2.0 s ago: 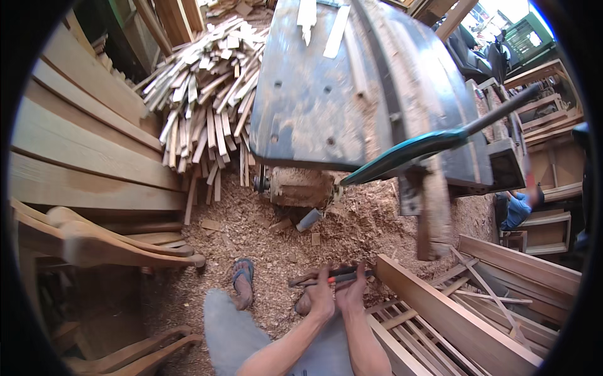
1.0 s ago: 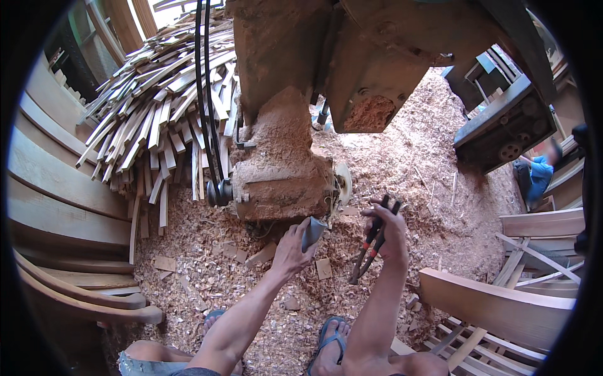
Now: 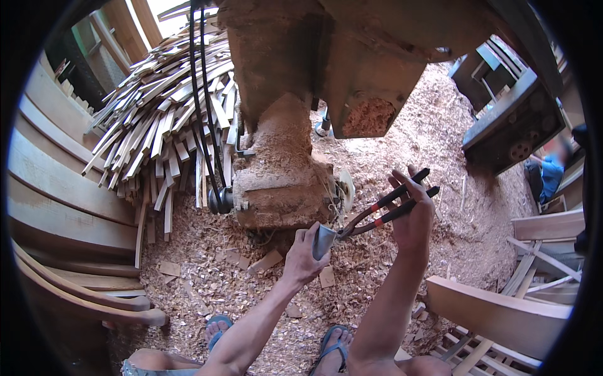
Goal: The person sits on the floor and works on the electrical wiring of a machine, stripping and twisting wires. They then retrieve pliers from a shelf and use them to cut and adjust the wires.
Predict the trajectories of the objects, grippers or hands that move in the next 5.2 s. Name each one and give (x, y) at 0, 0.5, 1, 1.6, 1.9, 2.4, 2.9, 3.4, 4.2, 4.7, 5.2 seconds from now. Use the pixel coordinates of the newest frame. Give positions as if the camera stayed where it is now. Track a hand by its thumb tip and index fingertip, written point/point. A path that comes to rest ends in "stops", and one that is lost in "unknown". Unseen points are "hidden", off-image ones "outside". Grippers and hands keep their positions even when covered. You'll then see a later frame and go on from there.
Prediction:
black and red handled pincers: (377, 215) (393, 215) (387, 215) (373, 205) (368, 202) stops
left hand: (327, 254)/(314, 222) (327, 255)/(319, 227) (334, 255)/(320, 231) (339, 257)/(322, 234) (338, 257)/(323, 233) (335, 256)/(326, 232) (332, 256)/(327, 231) stops
right hand: (410, 177)/(406, 169) (430, 168)/(420, 166) (434, 175)/(426, 175) (397, 147)/(391, 161) (389, 149)/(383, 163) (383, 148)/(378, 159) (385, 147)/(379, 159) (385, 149)/(379, 162) (386, 149)/(380, 163) (387, 153)/(381, 162) (381, 154)/(376, 162)

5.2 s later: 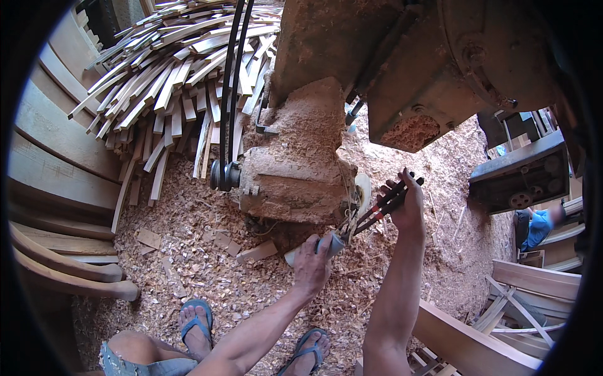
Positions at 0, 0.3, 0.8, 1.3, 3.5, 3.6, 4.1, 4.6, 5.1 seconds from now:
left hand: (326, 258)/(331, 233) (325, 258)/(329, 233) (325, 255)/(325, 231) (320, 257)/(327, 232) (317, 254)/(327, 234) stops
right hand: (406, 169)/(397, 175) (409, 170)/(395, 176) (409, 174)/(394, 184) (405, 172)/(390, 187) (394, 181)/(387, 184) (396, 178)/(390, 178) (391, 179)/(388, 177) (394, 183)/(388, 184) (393, 190)/(390, 184)

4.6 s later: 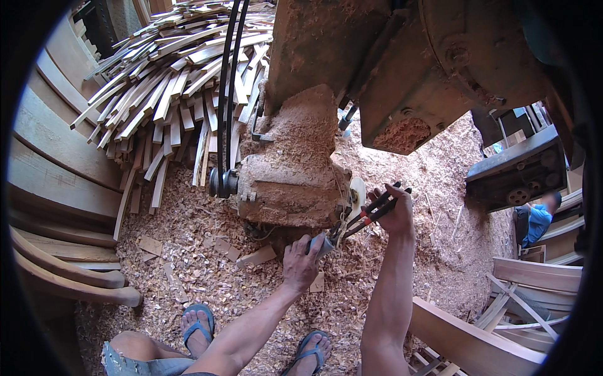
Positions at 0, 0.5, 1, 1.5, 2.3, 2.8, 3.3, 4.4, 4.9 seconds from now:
black and red handled pincers: (367, 217) (366, 218) (368, 218) (367, 219) (374, 217) (385, 225) (381, 232) (373, 228) (372, 224)
right hand: (388, 185)/(383, 186) (388, 192)/(385, 187) (387, 185)/(384, 191) (388, 188)/(385, 196) (397, 198)/(405, 186) (408, 208)/(418, 199) (405, 211)/(409, 201) (403, 199)/(399, 199) (401, 195)/(395, 199)

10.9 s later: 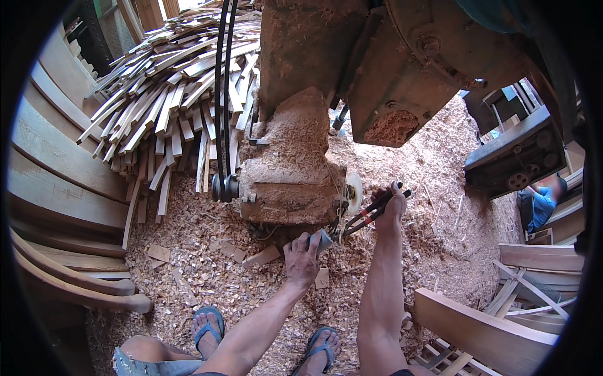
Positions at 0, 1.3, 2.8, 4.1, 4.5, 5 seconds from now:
black and red handled pincers: (366, 216) (375, 217) (363, 209) (339, 254) stops
right hand: (396, 181)/(388, 187) (399, 195)/(405, 183) (394, 170)/(383, 171) (339, 225)/(338, 222) (341, 228)/(338, 223) (341, 229)/(337, 225)

